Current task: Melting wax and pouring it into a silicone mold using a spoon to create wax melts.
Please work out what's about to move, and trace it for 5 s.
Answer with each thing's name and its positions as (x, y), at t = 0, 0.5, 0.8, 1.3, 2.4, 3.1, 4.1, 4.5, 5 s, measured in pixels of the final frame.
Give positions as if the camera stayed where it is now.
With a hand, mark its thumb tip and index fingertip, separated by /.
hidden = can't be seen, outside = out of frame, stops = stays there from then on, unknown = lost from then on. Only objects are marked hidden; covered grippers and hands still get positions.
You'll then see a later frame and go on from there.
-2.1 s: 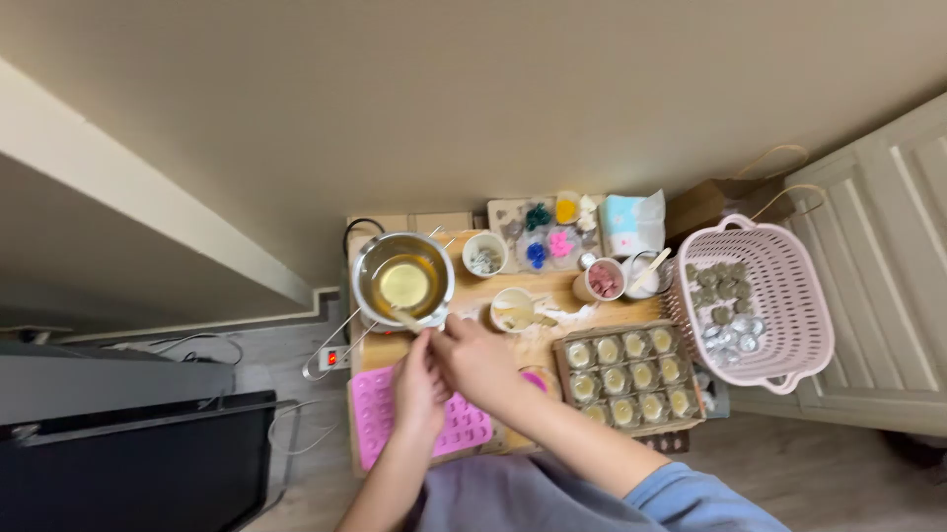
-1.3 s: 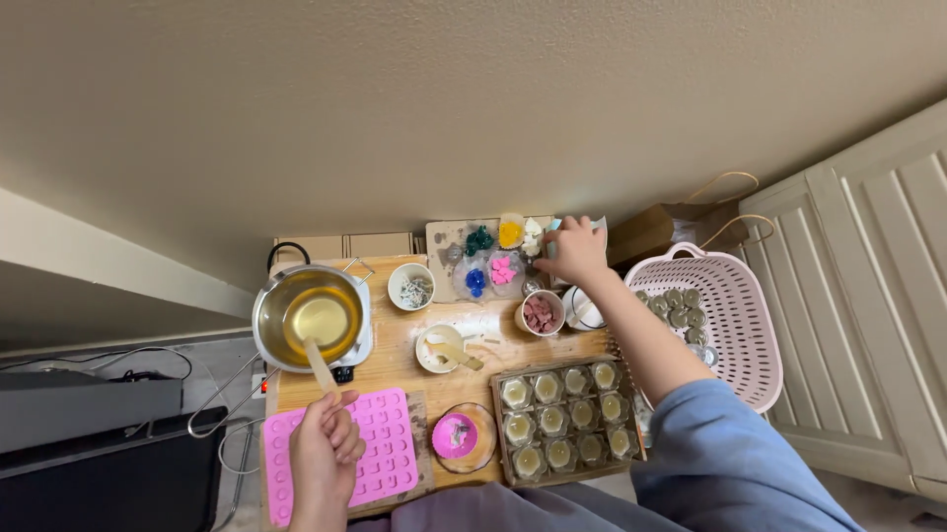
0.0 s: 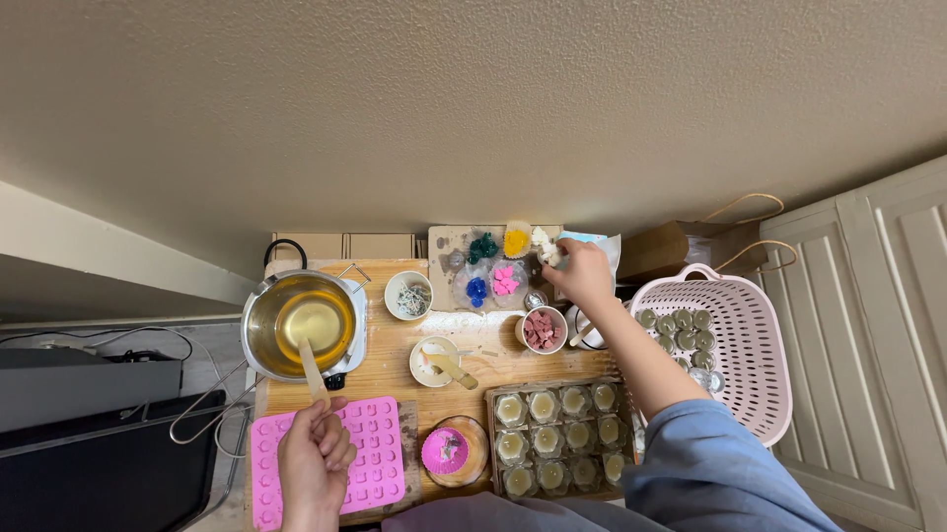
wooden stirring stick: (314, 372) (315, 372) (321, 375) (328, 379) (315, 388) (313, 395) (314, 386) (317, 378) (333, 375)
small clear plastic cup: (549, 254) (541, 268) (503, 286) (407, 330) (263, 356) (277, 356) (532, 279) stops
white wax pieces: (547, 253) (540, 266) (502, 282) (410, 324) hidden (309, 369) (311, 339) stops
left hand: (317, 404)/(343, 404) (321, 404)/(347, 405) (327, 406)/(352, 408) (335, 408)/(359, 412) (326, 415)/(347, 422) (322, 420)/(342, 426) (318, 409)/(339, 417) (319, 404)/(339, 410) (340, 398)/(354, 409)
right hand: (547, 269)/(559, 248) (534, 279)/(547, 251) (500, 294)/(510, 262) (423, 340)/(426, 302) (328, 351)/(309, 341) (339, 343)/(321, 337) (544, 281)/(555, 261) (544, 288)/(552, 259) (472, 320)/(474, 309)

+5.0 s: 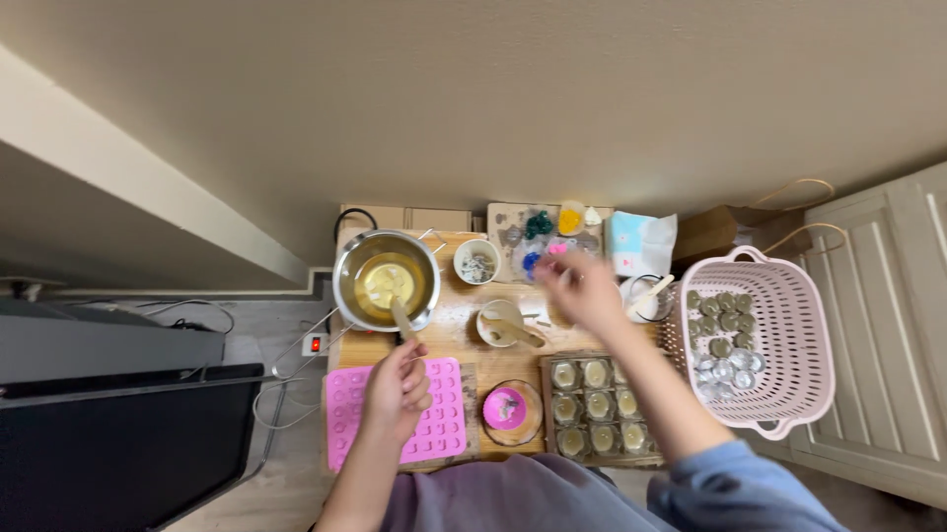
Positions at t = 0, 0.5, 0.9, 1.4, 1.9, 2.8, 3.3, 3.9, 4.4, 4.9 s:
wooden stirring stick: (402, 321) (410, 319) (410, 291) (398, 300) (419, 290) (397, 303) (413, 284) (418, 282) (420, 293) (415, 299)
left hand: (408, 343)/(421, 353) (414, 346)/(429, 363) (335, 348)/(344, 362) (346, 353)/(316, 316) (349, 348)/(339, 315) stops
right hand: (538, 276)/(538, 267) (417, 332)/(425, 353) (433, 322)/(444, 334) (412, 307)/(425, 309) (433, 299)/(442, 294) (405, 308)/(416, 307) (422, 299)/(430, 300) (427, 299)/(437, 300) (434, 304)/(445, 305) (423, 306)/(439, 308)

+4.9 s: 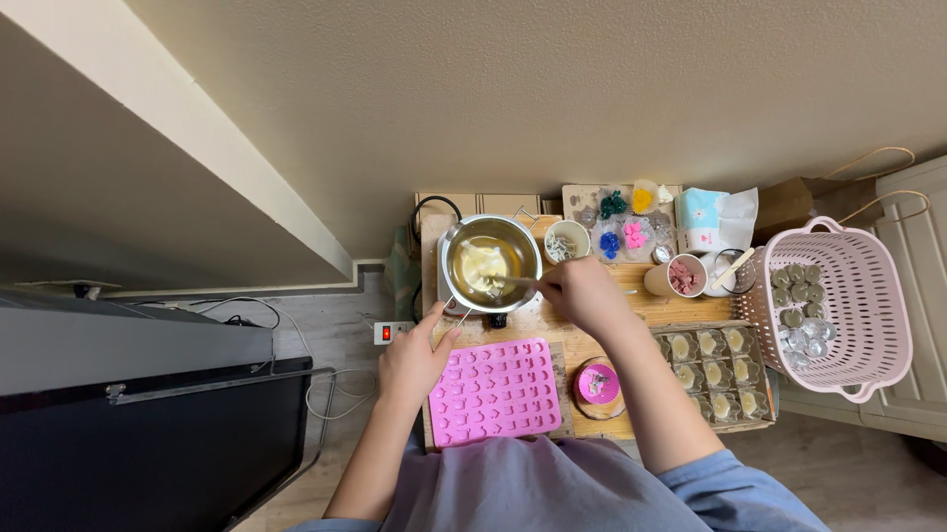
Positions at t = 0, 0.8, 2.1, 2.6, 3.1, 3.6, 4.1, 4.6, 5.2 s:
wooden stirring stick: (519, 282) (502, 278) (496, 290) (503, 283) (507, 287) (517, 280) (512, 293) (521, 283) (517, 270)
right hand: (529, 289)/(542, 290) (514, 282)/(525, 283) (512, 294)/(520, 294) (521, 287)/(533, 287) (526, 291)/(539, 291) (533, 291)/(544, 293) (531, 296)/(545, 298) (532, 295)/(546, 298) (526, 283)/(537, 284)

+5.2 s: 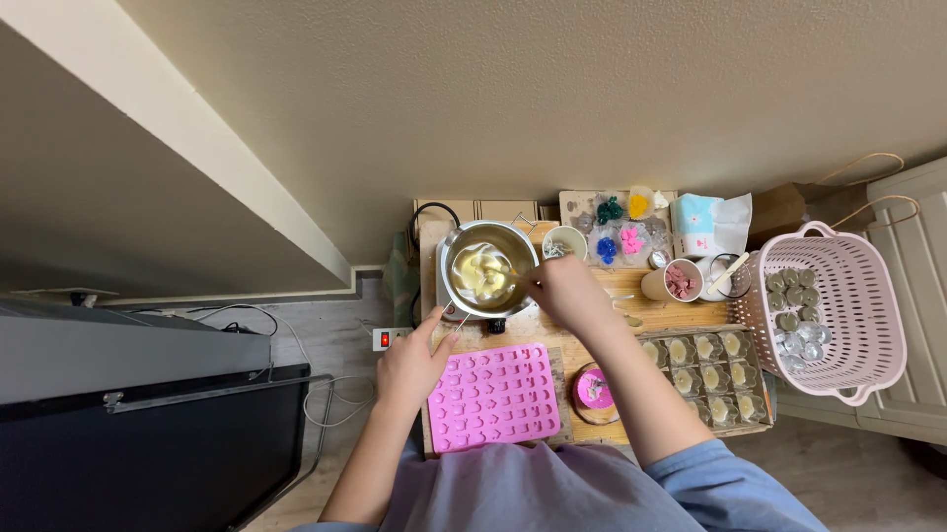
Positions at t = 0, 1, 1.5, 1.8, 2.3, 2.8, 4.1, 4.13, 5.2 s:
wooden stirring stick: (512, 275) (503, 294) (521, 285) (517, 289) (497, 291) (511, 296) (513, 292) (519, 286) (514, 276)

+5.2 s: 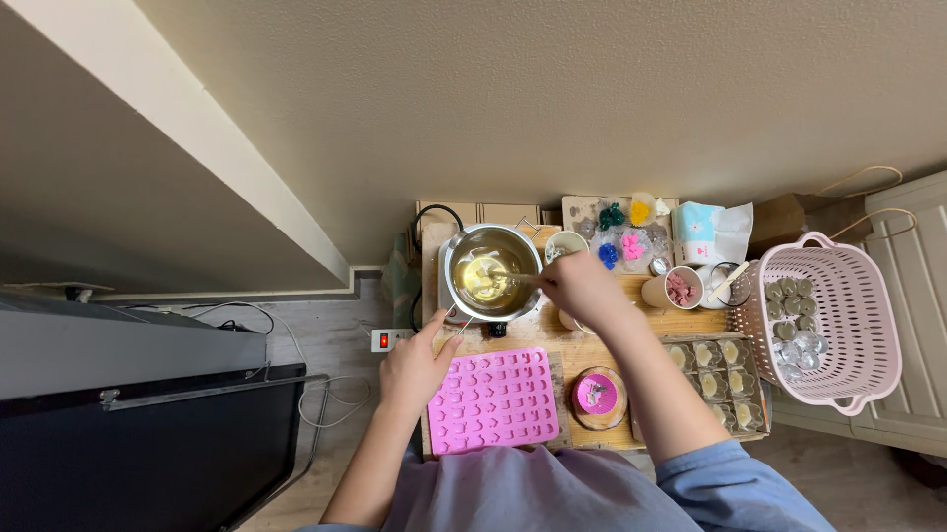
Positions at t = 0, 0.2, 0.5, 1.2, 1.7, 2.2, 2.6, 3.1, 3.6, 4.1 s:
wooden stirring stick: (516, 278) (524, 290) (516, 297) (524, 284) (518, 288) (526, 280) (521, 277) (515, 294) (518, 276) (508, 286)

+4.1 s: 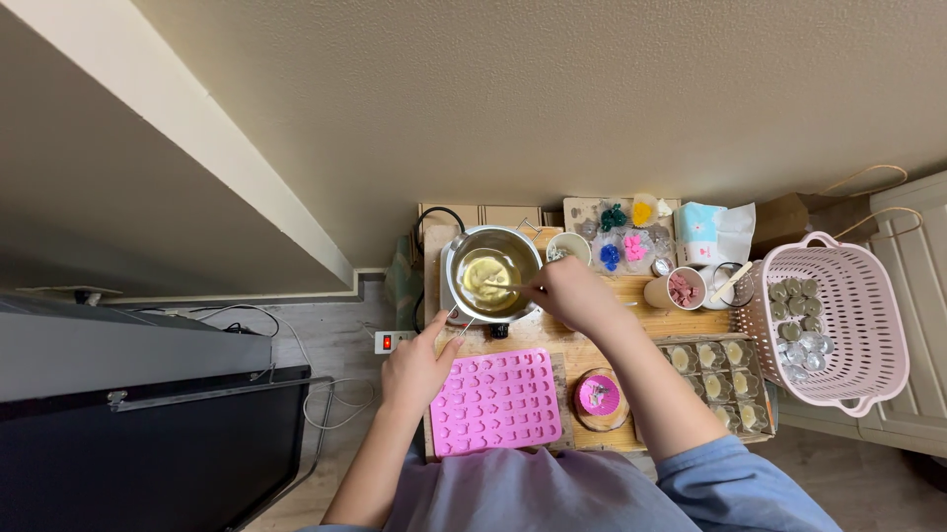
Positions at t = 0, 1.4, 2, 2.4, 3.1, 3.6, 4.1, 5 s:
wooden stirring stick: (506, 288) (514, 302) (521, 294) (512, 302) (510, 299) (526, 292) (510, 291) (516, 280)
right hand: (525, 293)/(533, 290) (540, 304)/(548, 305) (537, 297)/(549, 296) (534, 303)/(544, 302) (535, 302)/(537, 300) (541, 296)/(549, 295) (533, 298)/(541, 297) (536, 292)/(543, 289)

